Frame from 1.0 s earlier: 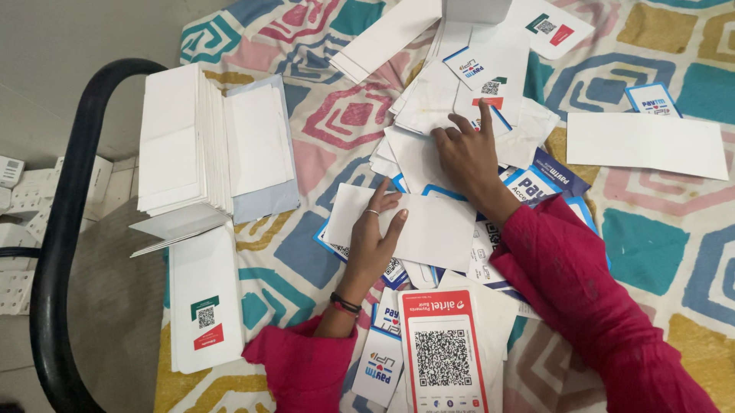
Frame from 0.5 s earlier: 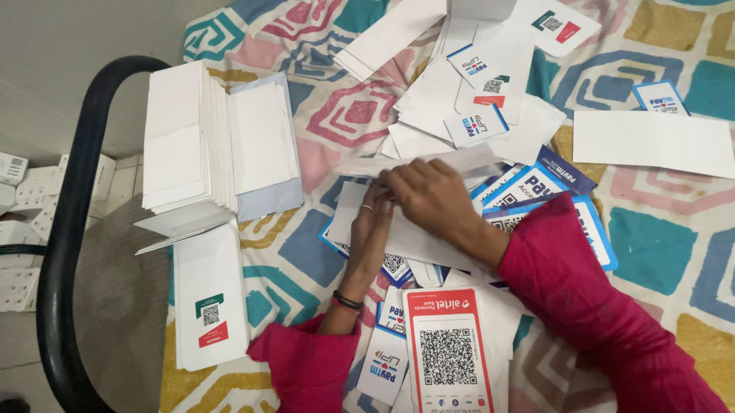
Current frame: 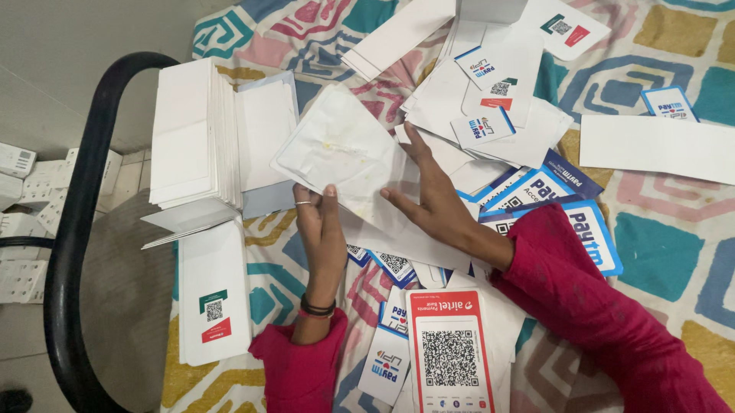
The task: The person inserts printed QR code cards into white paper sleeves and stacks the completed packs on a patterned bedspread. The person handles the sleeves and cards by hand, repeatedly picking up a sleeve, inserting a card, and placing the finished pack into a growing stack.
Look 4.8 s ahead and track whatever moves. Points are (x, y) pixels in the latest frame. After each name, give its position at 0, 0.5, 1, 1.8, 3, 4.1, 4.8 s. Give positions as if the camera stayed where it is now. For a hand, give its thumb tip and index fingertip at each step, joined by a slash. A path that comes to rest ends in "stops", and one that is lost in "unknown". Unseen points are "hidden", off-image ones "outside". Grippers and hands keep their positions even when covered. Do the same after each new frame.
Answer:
crumpled white paper sleeve: (342, 153) (361, 179) (334, 148) (272, 122) (267, 132) stops
smooth white paper sleeve: (441, 151) (441, 151) (441, 151) (441, 151) (441, 151) (423, 154) (430, 151)
left hand: (330, 192)/(323, 174) (335, 192)/(330, 179) (345, 195)/(310, 175) (318, 191)/(265, 184) (319, 194)/(270, 183) (401, 205)/(372, 164) (402, 208)/(382, 173)
right hand: (384, 194)/(410, 125) (377, 212)/(402, 150) (398, 197)/(389, 160) (303, 148)/(302, 115) (297, 161)/(297, 132) (429, 155)/(431, 138) (462, 136)/(443, 108)

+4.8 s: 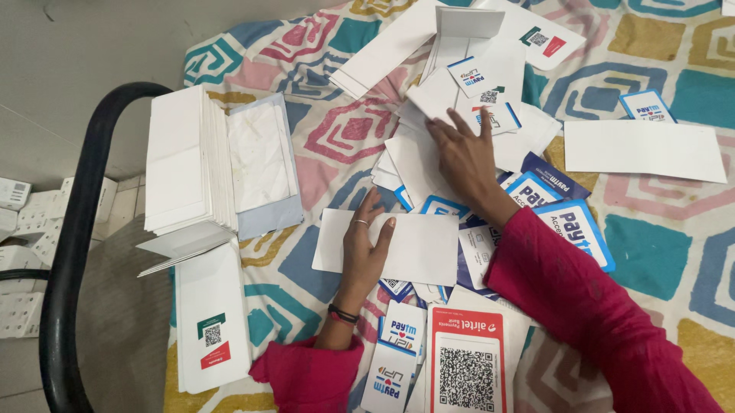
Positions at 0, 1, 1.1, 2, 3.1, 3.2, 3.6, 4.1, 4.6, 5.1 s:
smooth white paper sleeve: (418, 164) (383, 225) (382, 225) (329, 191) (325, 173) (318, 157) (258, 110) (251, 154) stops
left hand: (395, 221)/(373, 187) (363, 211)/(333, 186) (363, 211)/(327, 187) (321, 211)/(275, 188) (322, 209)/(315, 196) (319, 210)/(304, 195) (299, 217)/(259, 207) (299, 218)/(259, 210) (299, 218)/(258, 210) (317, 213)/(264, 200)
right hand: (450, 146)/(429, 120) (440, 149)/(430, 137) (433, 156)/(426, 143) (377, 194)/(373, 190) (382, 200)/(390, 199) (382, 189)/(385, 183) (302, 142)/(305, 120) (282, 175)/(287, 151) (278, 180)/(287, 154) (416, 152)/(416, 116)

